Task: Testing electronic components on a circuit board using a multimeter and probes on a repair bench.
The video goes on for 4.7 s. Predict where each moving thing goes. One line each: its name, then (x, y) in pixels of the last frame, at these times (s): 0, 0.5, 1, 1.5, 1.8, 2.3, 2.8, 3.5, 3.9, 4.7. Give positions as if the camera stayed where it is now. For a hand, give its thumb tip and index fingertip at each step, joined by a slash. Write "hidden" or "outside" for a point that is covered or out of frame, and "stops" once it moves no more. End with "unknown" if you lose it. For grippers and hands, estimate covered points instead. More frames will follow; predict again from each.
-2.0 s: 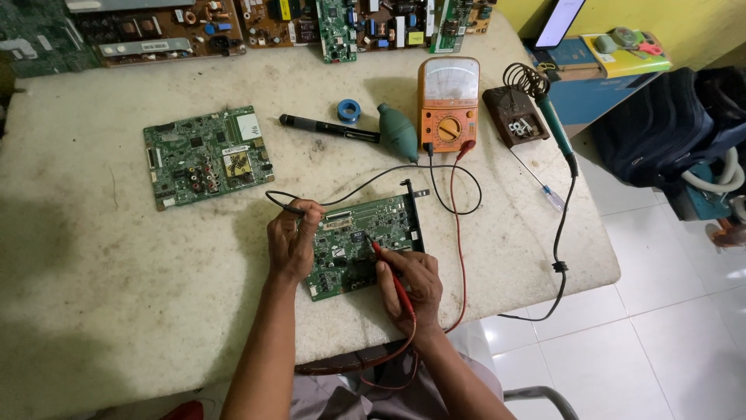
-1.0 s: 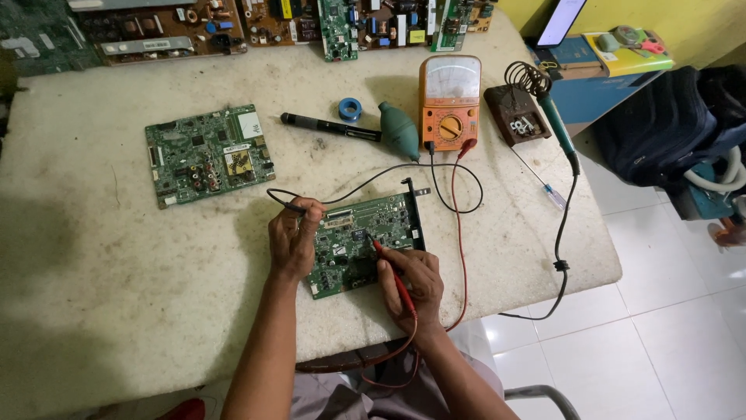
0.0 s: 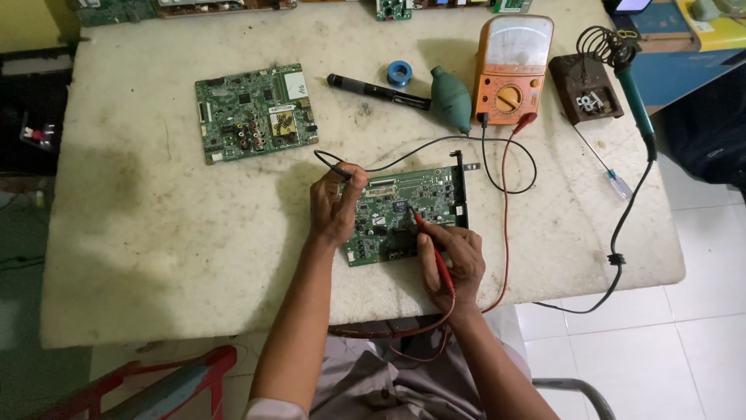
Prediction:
red multimeter probe: (437, 255) (437, 254) (437, 254) (437, 254) (437, 255) (437, 256) (436, 256) (439, 249) (445, 240) (451, 230)
right hand: (422, 236)/(425, 223) (422, 237)/(425, 223) (422, 237)/(425, 224) (421, 237)/(424, 223) (423, 236)/(425, 222) (423, 236)/(425, 224) (422, 237)/(425, 224) (422, 232)/(424, 220) (424, 225)/(426, 216) (422, 220)/(428, 207)

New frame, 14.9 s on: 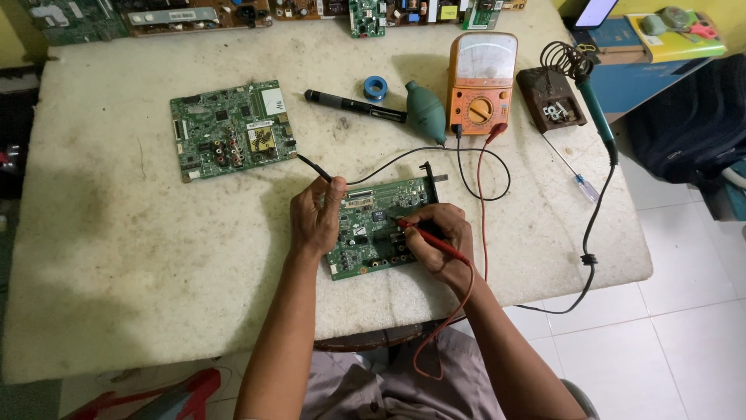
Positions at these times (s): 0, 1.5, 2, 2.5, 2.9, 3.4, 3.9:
black multimeter probe: (325, 176) (332, 170) (334, 168) (336, 167) (355, 180) (338, 160) (336, 160)
left hand: (336, 181)/(345, 194) (345, 183)/(337, 192) (343, 183)/(324, 168) (336, 188)/(350, 166) (337, 193)/(340, 156) (345, 188)/(352, 168) (346, 190)/(346, 169)

